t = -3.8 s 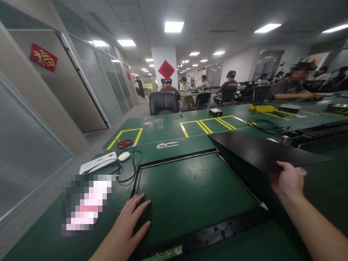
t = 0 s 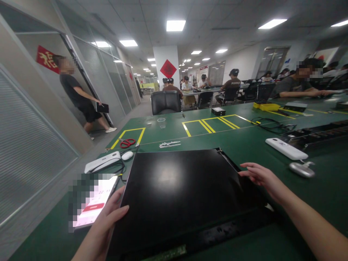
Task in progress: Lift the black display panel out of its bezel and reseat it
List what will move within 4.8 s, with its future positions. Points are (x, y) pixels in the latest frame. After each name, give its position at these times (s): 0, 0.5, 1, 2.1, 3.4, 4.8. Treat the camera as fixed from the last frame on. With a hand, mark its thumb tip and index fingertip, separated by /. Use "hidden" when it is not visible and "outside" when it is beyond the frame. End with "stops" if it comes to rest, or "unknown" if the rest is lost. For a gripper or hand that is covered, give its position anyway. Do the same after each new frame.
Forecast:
black display panel: (179, 194) (182, 194) (184, 195) (187, 196) (190, 197) (190, 196)
left hand: (130, 201)/(132, 183) (135, 200)/(135, 185) (140, 202)/(138, 185) (142, 200)/(138, 186) (142, 204)/(141, 197) (133, 203)/(134, 196)
right hand: (245, 167)/(241, 166) (245, 169)/(242, 171) (240, 176)/(238, 178) (241, 178)/(239, 180) (242, 174)/(243, 179) (244, 175)/(241, 173)

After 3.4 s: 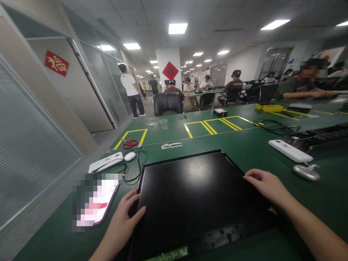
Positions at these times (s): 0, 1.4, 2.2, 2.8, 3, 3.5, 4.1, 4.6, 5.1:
left hand: (144, 205)/(143, 197) (135, 204)/(136, 197) (141, 200)/(141, 190) (136, 196)/(134, 185) (134, 194)/(134, 185) (141, 199)/(134, 187) (141, 197)/(141, 186) (140, 198)/(144, 188) (143, 199)/(144, 189)

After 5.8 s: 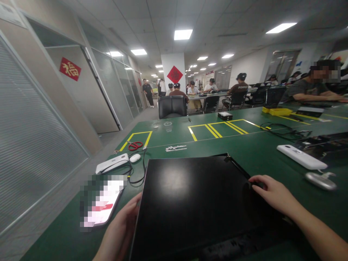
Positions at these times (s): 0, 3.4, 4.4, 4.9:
black display panel: (195, 200) (271, 159) (235, 175) (211, 185)
left hand: (143, 200)/(149, 189) (156, 221)/(165, 210) (139, 193)/(144, 190) (134, 195)/(149, 187)
right hand: (253, 185)/(248, 184) (281, 173)/(288, 172) unknown

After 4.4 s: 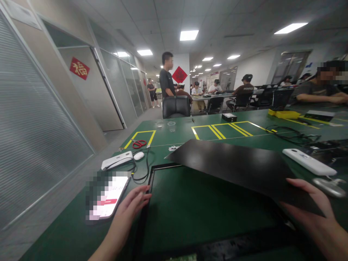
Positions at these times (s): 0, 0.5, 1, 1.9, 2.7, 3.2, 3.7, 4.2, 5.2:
black display panel: (238, 176) (214, 185) (196, 191) (186, 194) (187, 194) (187, 194) (189, 194) (191, 196) (196, 198)
left hand: (143, 189)/(147, 187) (138, 191)/(152, 185) (133, 197)/(136, 183) (126, 195)/(132, 182) (130, 197)/(134, 185) (131, 196)/(135, 184) (133, 197)/(136, 185) (138, 197)/(140, 184) (147, 201)/(150, 187)

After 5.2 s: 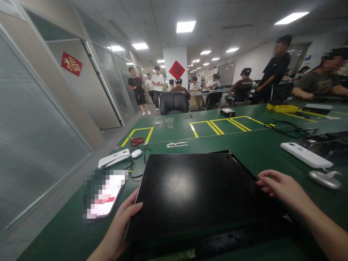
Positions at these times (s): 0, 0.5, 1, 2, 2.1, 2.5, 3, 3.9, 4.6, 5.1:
right hand: (259, 176)/(258, 178) (257, 178)/(255, 179) (257, 179)/(255, 180) (255, 179)/(254, 180) stops

